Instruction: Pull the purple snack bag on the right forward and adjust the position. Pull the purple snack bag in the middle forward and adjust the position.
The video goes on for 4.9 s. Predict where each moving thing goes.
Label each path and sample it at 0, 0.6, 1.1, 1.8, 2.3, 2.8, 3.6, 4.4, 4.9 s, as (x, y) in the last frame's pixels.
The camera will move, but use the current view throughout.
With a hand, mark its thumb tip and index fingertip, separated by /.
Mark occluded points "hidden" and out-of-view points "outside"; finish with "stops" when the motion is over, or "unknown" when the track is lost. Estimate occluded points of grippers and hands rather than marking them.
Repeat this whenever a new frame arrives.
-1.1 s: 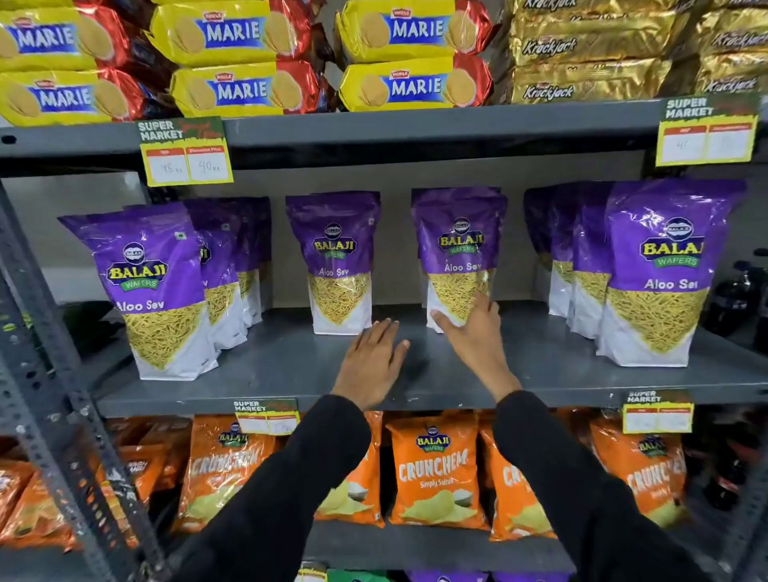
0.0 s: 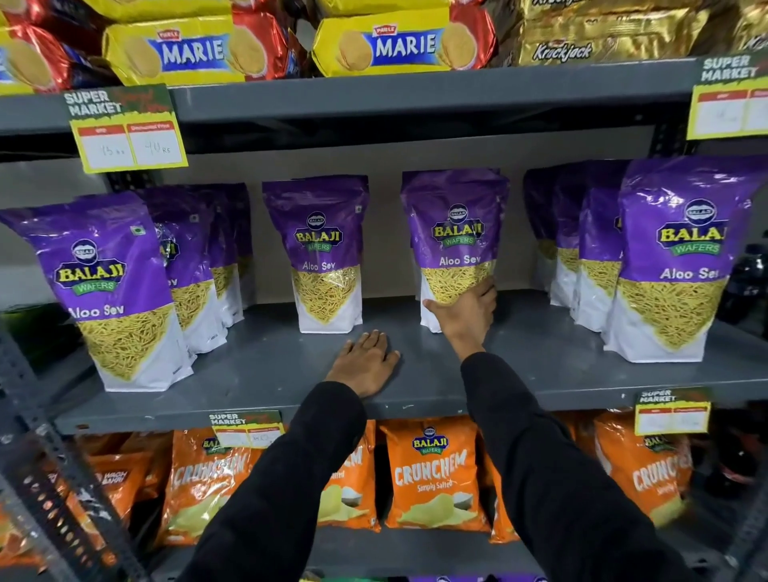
purple Balaji Aloo Sev bag: (457, 250) (467, 263) (474, 268) stops
purple Balaji Aloo Sev bag: (322, 256) (322, 256) (322, 256) (322, 256) (322, 256) (322, 256) (319, 256) (310, 274) (303, 288)
left hand: (396, 351)/(384, 332) (396, 353)/(385, 341) (393, 352)/(382, 346) (397, 352)/(385, 340) (398, 353)/(386, 343) (326, 373)/(328, 358) (262, 363)/(261, 343) stops
right hand: (424, 303)/(494, 283) (427, 327)/(513, 304) (435, 334)/(521, 310) (432, 329)/(514, 307) (431, 328)/(517, 308) (349, 356)/(383, 323) (282, 308)/(359, 287) (276, 338)/(356, 306) (268, 359)/(353, 322)

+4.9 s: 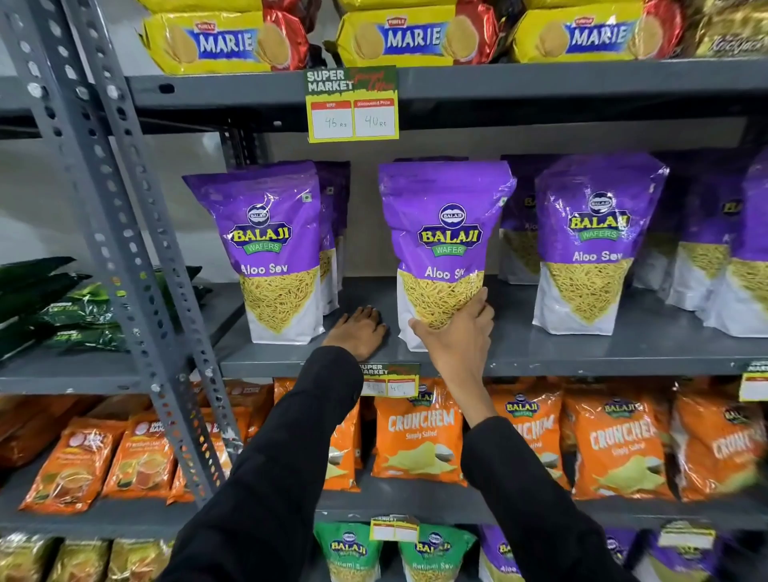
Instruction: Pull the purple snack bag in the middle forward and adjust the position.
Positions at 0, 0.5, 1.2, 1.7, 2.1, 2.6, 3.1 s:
right hand: (410, 318)/(485, 288) (437, 311)/(497, 296) (407, 325)/(483, 296) (402, 311)/(474, 290) stops

